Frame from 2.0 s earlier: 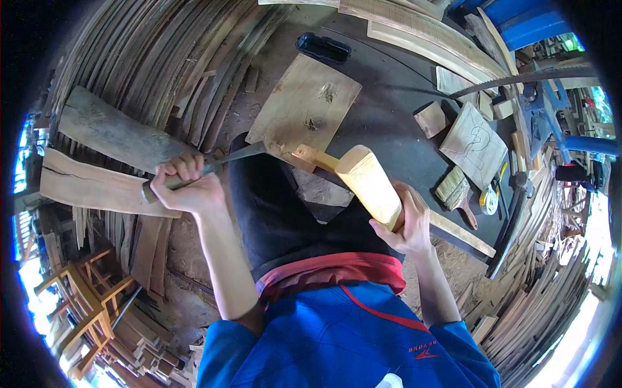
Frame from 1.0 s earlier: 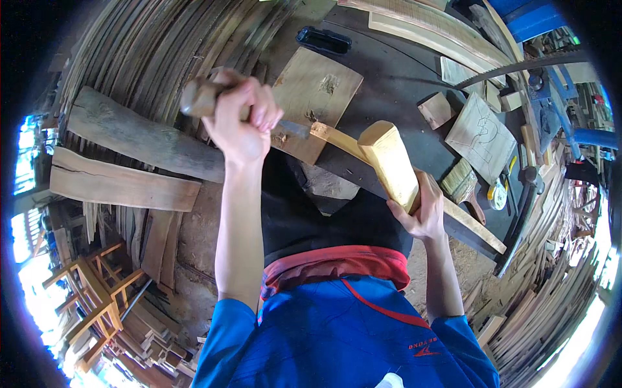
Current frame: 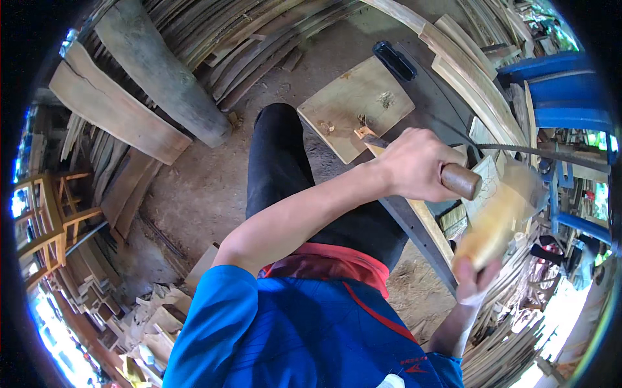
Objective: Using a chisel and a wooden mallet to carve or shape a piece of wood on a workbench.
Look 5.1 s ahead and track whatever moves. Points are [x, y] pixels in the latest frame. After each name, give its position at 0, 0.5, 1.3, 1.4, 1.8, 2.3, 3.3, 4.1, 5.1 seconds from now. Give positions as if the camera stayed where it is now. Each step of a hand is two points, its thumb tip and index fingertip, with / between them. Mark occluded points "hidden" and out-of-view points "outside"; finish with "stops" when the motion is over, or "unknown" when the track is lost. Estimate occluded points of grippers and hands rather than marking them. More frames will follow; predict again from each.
wooden-handled chisel: [449, 176] [440, 176] [424, 203] [428, 197] [431, 181] [429, 203] [437, 163] [428, 166] [433, 188]
yellow wooden block mallet: [498, 218] [518, 261] [511, 234] [536, 262] [476, 225] [475, 210] [519, 210] [471, 196] [517, 225]
left hand: [456, 191]/[452, 173] [441, 191]/[436, 176] [425, 211]/[420, 193] [426, 204]/[422, 189] [438, 195]/[425, 177] [434, 208]/[428, 196] [444, 180]/[430, 165] [437, 183]/[423, 168] [442, 203]/[433, 184]
right hand: [470, 265]/[488, 239] [473, 281]/[470, 259] [478, 276]/[481, 235] [478, 287]/[493, 244] [439, 280]/[460, 238] [454, 243]/[447, 223] [460, 238]/[481, 222] [452, 241]/[477, 208] [489, 267]/[497, 233]

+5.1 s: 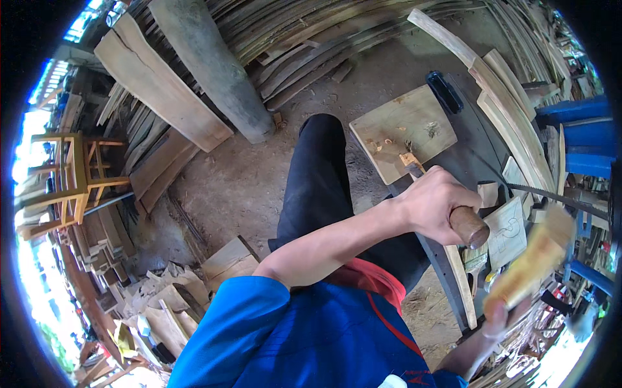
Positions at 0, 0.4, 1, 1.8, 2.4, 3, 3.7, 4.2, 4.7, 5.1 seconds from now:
wooden-handled chisel: [462, 219] [469, 205] [462, 223] [467, 217] [456, 171] [422, 138] [449, 188] [442, 193] [434, 187] [438, 198]
yellow wooden block mallet: [531, 264] [540, 294] [512, 255] [494, 254] [531, 263] [500, 220] [464, 206] stops
left hand: [467, 234]/[462, 215] [469, 221]/[465, 204] [459, 233]/[458, 218] [468, 231]/[470, 215] [465, 192]/[458, 177] [445, 157]/[438, 156] [462, 207]/[458, 197] [463, 226]/[471, 210] [446, 207]/[443, 194] [445, 215]/[441, 203]
right hand: [499, 300]/[511, 270] [489, 302]/[502, 279] [486, 292]/[494, 254] [469, 289]/[482, 257] [490, 294]/[504, 261] [473, 278]/[493, 224] [527, 281]/[546, 273] unknown

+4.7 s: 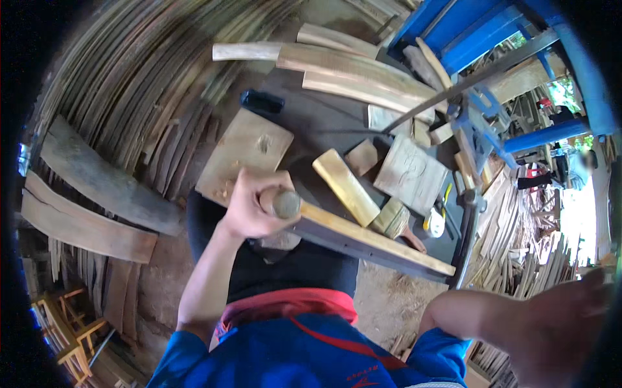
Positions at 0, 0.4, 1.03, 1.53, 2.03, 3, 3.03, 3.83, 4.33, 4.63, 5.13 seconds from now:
wooden-handled chisel: [274, 202] [288, 207] [237, 216] [233, 224] [218, 213] [223, 209] [230, 206] [226, 197] [217, 202] [242, 196] [184, 174]
left hand: [298, 210]/[287, 202] [308, 216]/[293, 210] [269, 204]/[255, 211] [268, 212]/[253, 220] [257, 205]/[242, 212] [260, 201]/[251, 204] [264, 199]/[256, 201] [264, 198]/[253, 200] [253, 202]/[249, 205] [275, 204]/[265, 203] [203, 167]/[204, 173]

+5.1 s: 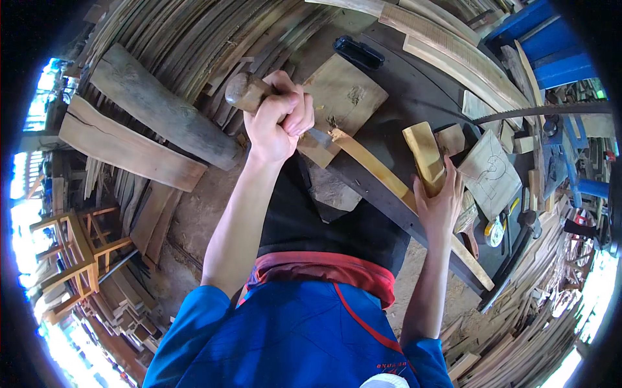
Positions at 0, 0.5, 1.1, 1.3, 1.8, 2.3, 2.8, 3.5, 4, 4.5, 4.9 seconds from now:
wooden-handled chisel: [260, 99] [259, 111] [303, 106] [305, 114] [279, 79] [255, 78] [288, 76] [361, 76] [379, 98] [384, 90] [378, 103]
yellow wooden block mallet: [426, 158] [417, 152] [424, 150] [425, 155] [426, 156] [428, 158] [427, 158] [432, 157] [464, 142] [598, 214] [389, 106]
left hand: [286, 95]/[286, 102] [289, 103]/[285, 108] [342, 106]/[335, 108] [348, 118]/[337, 120] [314, 74]/[305, 83] [281, 64]/[269, 82] [328, 77]/[313, 98] [402, 103]/[393, 104] [409, 129]/[407, 113] [404, 115]/[396, 107] [405, 126]/[406, 111]
right hand: [424, 177]/[449, 157] [416, 176]/[440, 159] [423, 173]/[447, 157] [422, 177]/[447, 160] [424, 182]/[447, 161] [425, 182]/[448, 160] [425, 181]/[448, 159] [430, 177]/[451, 161] [460, 170]/[483, 156] [504, 207]/[503, 120] [443, 159]/[462, 114]

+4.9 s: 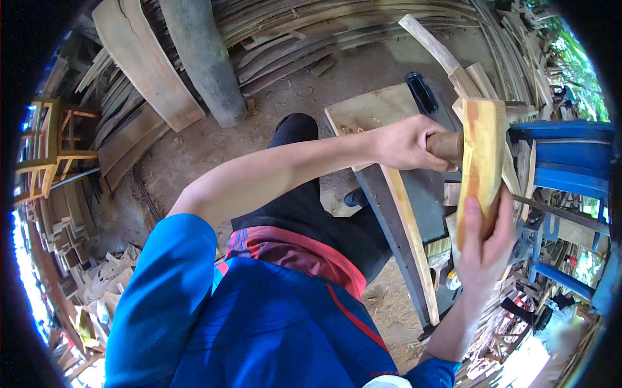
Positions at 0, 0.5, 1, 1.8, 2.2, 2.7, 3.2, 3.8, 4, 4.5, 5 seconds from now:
wooden-handled chisel: [439, 145] [442, 158] [439, 205] [431, 231] [372, 94] [400, 102] [436, 131] [453, 189] [441, 195] [442, 147] [389, 88]
yellow wooden block mallet: [481, 165] [512, 205] [517, 277] [471, 240] [472, 232] [484, 214] [547, 192] [533, 263] [499, 234] [477, 238] [464, 220]
left hand: [452, 172]/[453, 161] [446, 185]/[452, 171] [438, 219]/[433, 203] [428, 243]/[437, 220] [403, 113]/[394, 110] [425, 127]/[416, 125] [450, 159]/[447, 147] [451, 207]/[456, 193] [443, 213]/[441, 198] [452, 172]/[446, 155] [416, 100]/[397, 107]
right hand: [489, 209]/[500, 186] [482, 238]/[503, 210] [491, 288]/[497, 257] [458, 265]/[466, 247] [462, 255]/[465, 233] [467, 246]/[487, 220] [527, 236]/[534, 200] [498, 276]/[509, 245] [486, 273]/[490, 244] [467, 263]/[474, 240] [454, 244]/[466, 224]

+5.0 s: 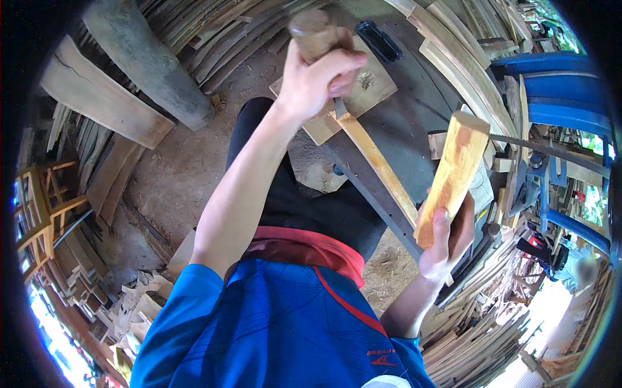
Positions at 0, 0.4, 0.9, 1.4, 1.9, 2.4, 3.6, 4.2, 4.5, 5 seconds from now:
wooden-handled chisel: [318, 47] [384, 63] [397, 77] [407, 105] [421, 144] [360, 103] [415, 106] [417, 152] [405, 179] [163, 90]
yellow wooden block mallet: [453, 178] [542, 146] [506, 119] [470, 153] [463, 174] [467, 198] [472, 130] [477, 173] [468, 189] [422, 155]
left hand: [354, 50]/[333, 65] [406, 93]/[393, 94] [417, 106]/[401, 103] [429, 135]/[424, 123] [425, 166]/[415, 149] [384, 115]/[373, 100] [425, 133]/[423, 122] [421, 172]/[413, 153] [406, 186]/[403, 172] [192, 77]/[190, 86]
right hand: [444, 210]/[456, 181] [515, 198]/[526, 154] [506, 177]/[506, 146] [477, 205]/[504, 173] [473, 229]/[483, 197] [459, 230]/[463, 198] [479, 195]/[495, 162] [473, 216]/[484, 187] [458, 217]/[466, 189] [415, 174]/[439, 167]

